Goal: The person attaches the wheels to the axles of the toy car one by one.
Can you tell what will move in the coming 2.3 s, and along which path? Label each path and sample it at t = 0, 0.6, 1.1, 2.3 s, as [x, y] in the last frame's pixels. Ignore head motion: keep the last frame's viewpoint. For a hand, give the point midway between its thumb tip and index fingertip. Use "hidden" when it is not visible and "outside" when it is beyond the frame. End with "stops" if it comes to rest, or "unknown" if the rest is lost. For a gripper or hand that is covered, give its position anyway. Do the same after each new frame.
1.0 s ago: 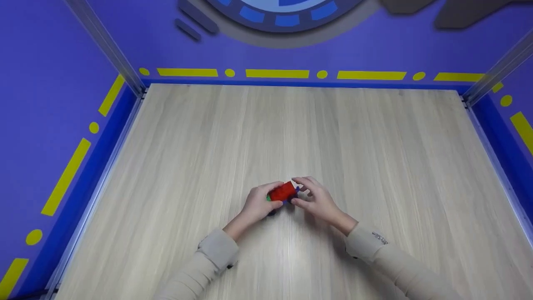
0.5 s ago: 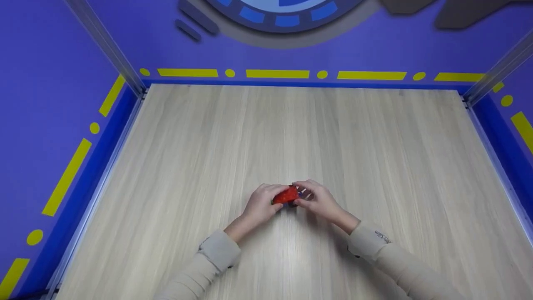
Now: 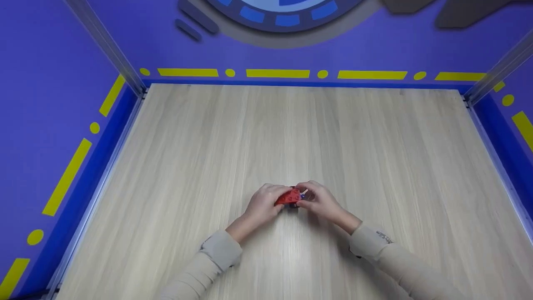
red and green toy brick car: [288, 197] [298, 187] [305, 174] [316, 160]
left hand: [291, 199] [290, 188] [296, 175] [306, 160]
right hand: [298, 199] [312, 191] [321, 177] [331, 162]

